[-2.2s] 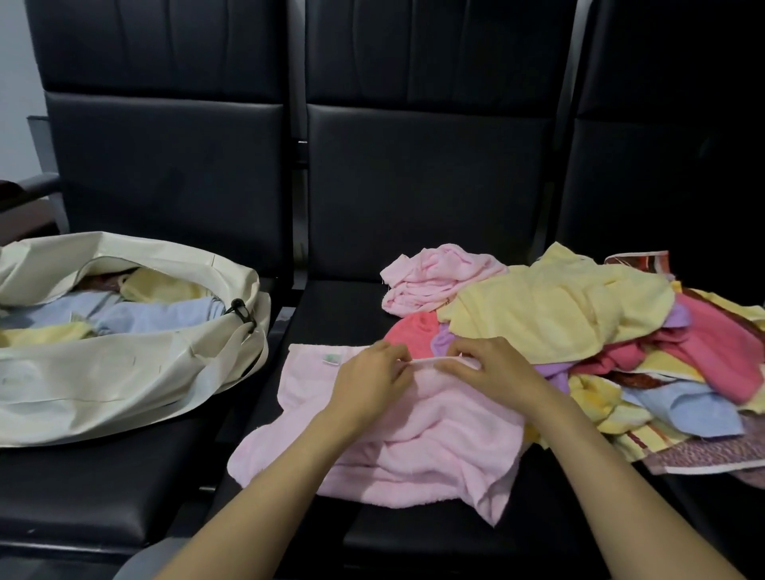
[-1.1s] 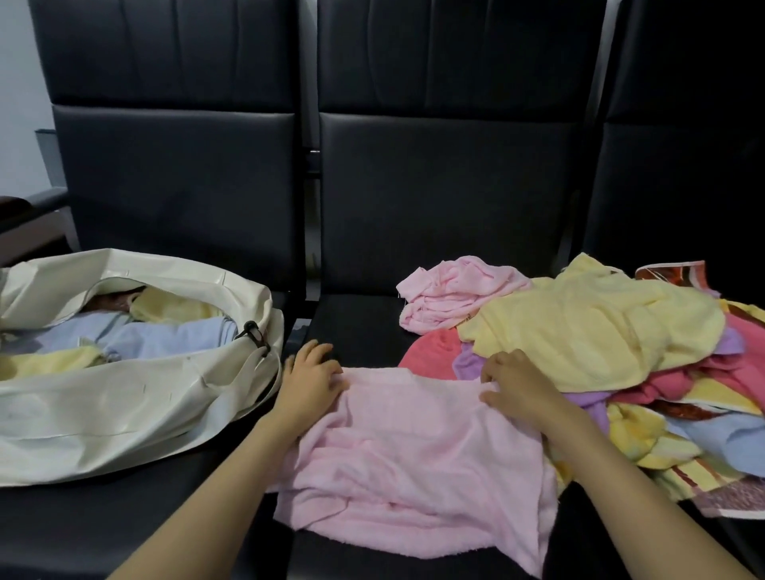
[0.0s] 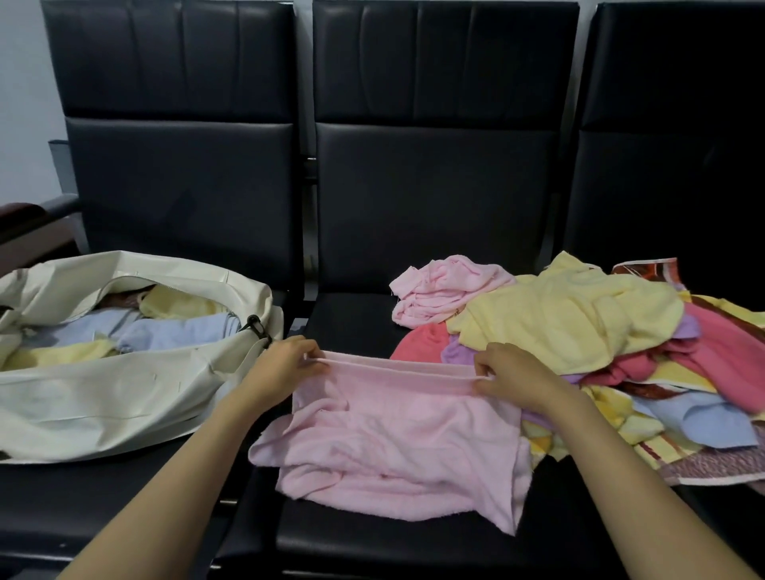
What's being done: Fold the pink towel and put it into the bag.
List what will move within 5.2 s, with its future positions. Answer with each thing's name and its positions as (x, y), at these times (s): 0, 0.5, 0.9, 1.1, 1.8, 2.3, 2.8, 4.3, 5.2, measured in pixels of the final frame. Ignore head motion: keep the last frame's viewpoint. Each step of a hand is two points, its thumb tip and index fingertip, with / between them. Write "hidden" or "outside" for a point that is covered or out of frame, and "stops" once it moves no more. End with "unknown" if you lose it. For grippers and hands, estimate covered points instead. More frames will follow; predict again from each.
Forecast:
light pink towel: (400, 439) (404, 443) (437, 381) (443, 360) (416, 378) (442, 374) (424, 493) (405, 460) (406, 459)
left hand: (329, 363)/(321, 363) (316, 363)/(298, 372) (235, 186)/(234, 190) (206, 153)/(218, 154) (187, 124)/(204, 127) (243, 308)/(258, 322) (290, 409)/(286, 424) (485, 419)/(468, 429) (468, 416)/(480, 391)
right hand: (472, 384)/(486, 382) (520, 388)/(531, 390) (643, 205)/(644, 211) (720, 175)/(713, 181) (662, 156)/(674, 161) (636, 306)/(649, 308) (533, 422)/(538, 416) (521, 405)/(500, 395) (526, 414)/(518, 405)

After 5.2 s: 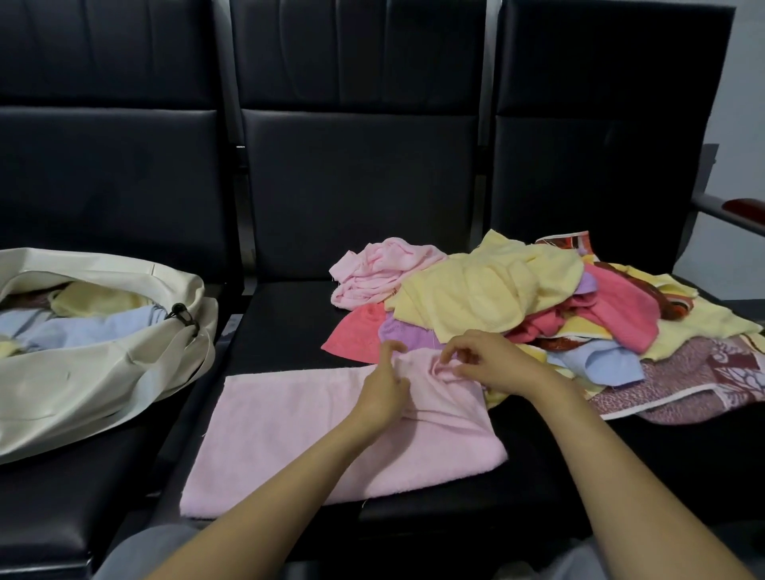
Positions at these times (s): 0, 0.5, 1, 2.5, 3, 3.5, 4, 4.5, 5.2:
light pink towel: (341, 428) (340, 426) (342, 428) (379, 426) (423, 416) (430, 413) (421, 405) (375, 348) (340, 361)
left hand: (399, 381)/(409, 357) (416, 393)/(419, 380) (424, 390)/(435, 387) (329, 355)/(335, 340) (391, 379)/(394, 372) (380, 391)/(352, 390) (390, 376)/(395, 371) (349, 309)/(356, 301) (310, 329)/(312, 303)
right hand: (451, 373)/(443, 366) (470, 327)/(465, 339) (461, 349)/(455, 353) (379, 405)/(377, 387) (460, 364)/(453, 371) (463, 386)/(468, 374) (453, 379)/(462, 372) (412, 313)/(383, 334) (377, 362)/(365, 318)

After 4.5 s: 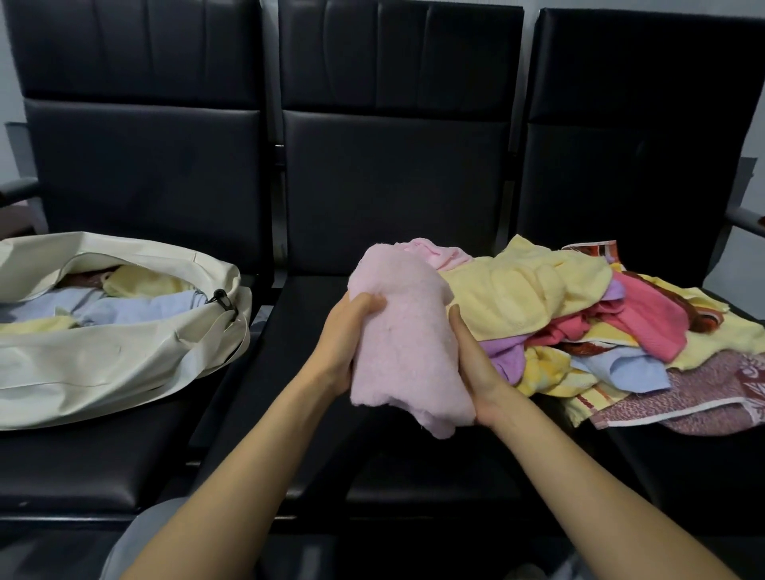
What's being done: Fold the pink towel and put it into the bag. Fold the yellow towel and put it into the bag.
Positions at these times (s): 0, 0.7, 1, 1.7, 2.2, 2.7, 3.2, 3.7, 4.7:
light pink towel: (406, 338) (373, 347) (357, 333) (345, 325) (323, 333) (127, 251) (112, 272) (105, 326) (118, 329)
left hand: (385, 300)/(391, 293) (348, 316)/(350, 292) (333, 351)/(327, 291) (303, 324)/(307, 296) (295, 343)/(297, 333) (104, 273)/(104, 256) (85, 290)/(76, 259) (65, 355)/(50, 361) (96, 341)/(63, 356)
right hand: (442, 307)/(413, 327) (409, 352)/(400, 309) (398, 351)/(383, 315) (382, 320)/(386, 304) (345, 353)/(372, 314) (177, 267)/(189, 242) (157, 285)/(177, 254) (166, 335)/(179, 328) (158, 330)/(179, 332)

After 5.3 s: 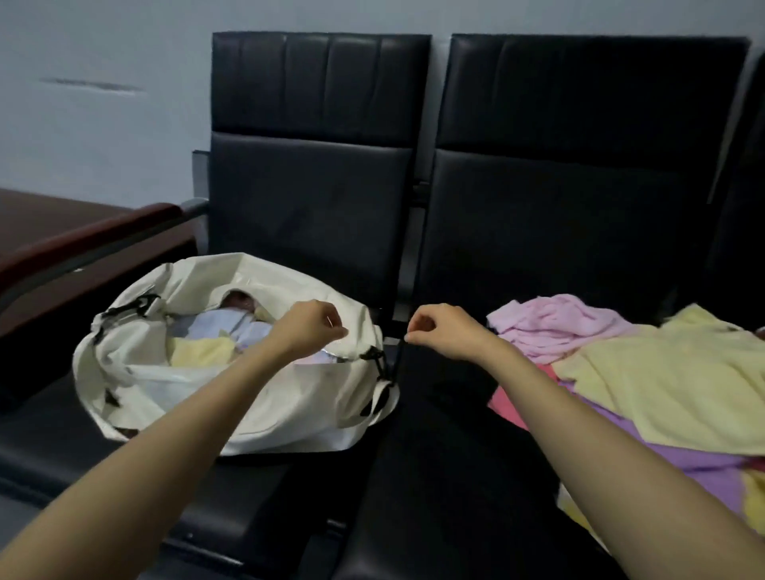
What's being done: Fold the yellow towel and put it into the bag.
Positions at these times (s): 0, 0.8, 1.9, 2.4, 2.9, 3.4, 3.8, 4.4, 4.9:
pale yellow towel: (675, 383) (640, 376) (588, 398) (536, 404) (545, 417) (553, 423) (563, 426) (556, 420) (548, 426)
left hand: (343, 329)/(337, 334) (681, 419)/(659, 379) (586, 478)/(545, 465) (553, 359)/(545, 381) (561, 475)/(546, 459) (500, 413)/(510, 416) (552, 447)/(562, 448) (506, 472)/(492, 468) (569, 478)/(559, 448)
right hand: (403, 338)/(408, 336) (730, 380)/(738, 359) (594, 434)/(602, 458) (588, 445)/(576, 461) (628, 408)/(610, 413) (624, 418)/(624, 427) (573, 483)/(579, 461) (574, 505)/(582, 476) (617, 469)/(600, 456)

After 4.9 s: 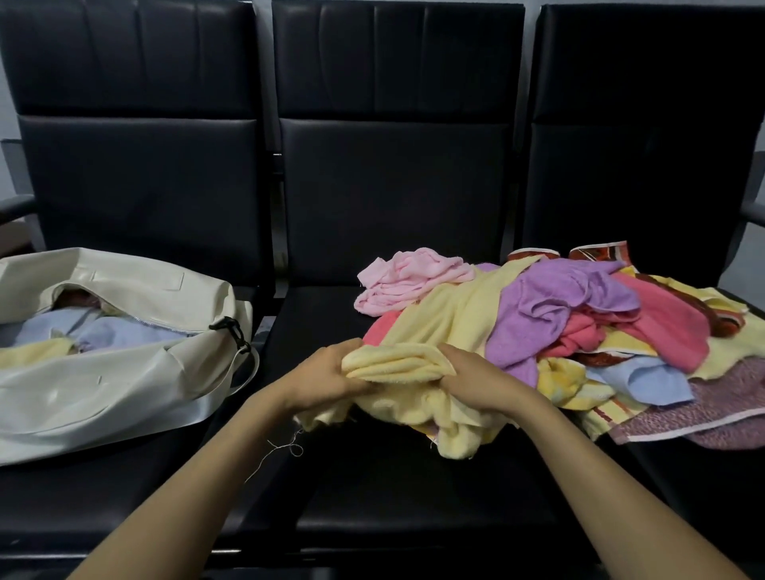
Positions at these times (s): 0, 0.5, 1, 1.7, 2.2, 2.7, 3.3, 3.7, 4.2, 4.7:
pale yellow towel: (424, 365) (421, 366) (428, 358) (436, 362) (434, 381) (426, 380) (398, 359) (385, 359) (382, 309) (379, 386)
left hand: (385, 388)/(382, 367) (364, 406)/(363, 403) (379, 408)/(381, 372) (404, 391)/(416, 356) (366, 420)/(363, 407) (388, 418)/(385, 387) (334, 349)/(339, 322) (296, 239)/(301, 226) (303, 336)/(316, 313) (363, 366)/(361, 369)
right hand: (437, 375)/(428, 369) (448, 407)/(454, 396) (437, 378)/(429, 361) (472, 366)/(442, 351) (473, 422)/(468, 410) (452, 392)/(449, 372) (505, 327)/(502, 314) (470, 250)/(477, 235) (444, 337)/(437, 312) (403, 387)/(410, 379)

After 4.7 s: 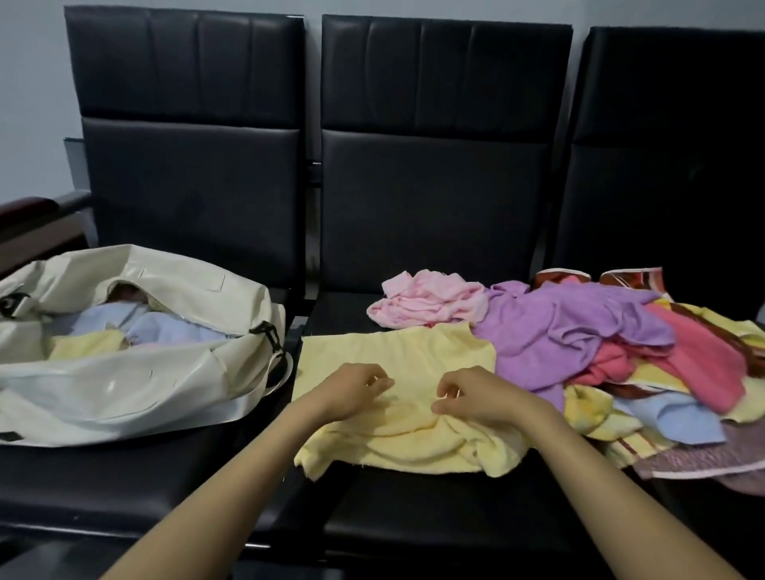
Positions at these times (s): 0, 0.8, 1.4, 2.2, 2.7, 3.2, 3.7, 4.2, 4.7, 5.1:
pale yellow towel: (406, 401) (410, 402) (405, 408) (406, 394) (442, 329) (469, 291) (453, 351) (438, 310) (423, 450) (418, 429)
left hand: (393, 381)/(390, 382) (387, 342)/(360, 358) (330, 326)/(325, 328) (322, 331)/(316, 338) (307, 216)/(307, 216) (280, 44)/(270, 26) (301, 160)/(290, 138) (282, 264)/(284, 260) (316, 375)/(311, 383) (309, 358)/(307, 363)
right hand: (431, 404)/(436, 396) (471, 336)/(465, 336) (450, 317)/(459, 331) (493, 304)/(494, 301) (575, 208)/(585, 211) outside (644, 170)/(654, 157) (601, 271)/(621, 267) (526, 397)/(547, 404) (508, 358)/(517, 356)

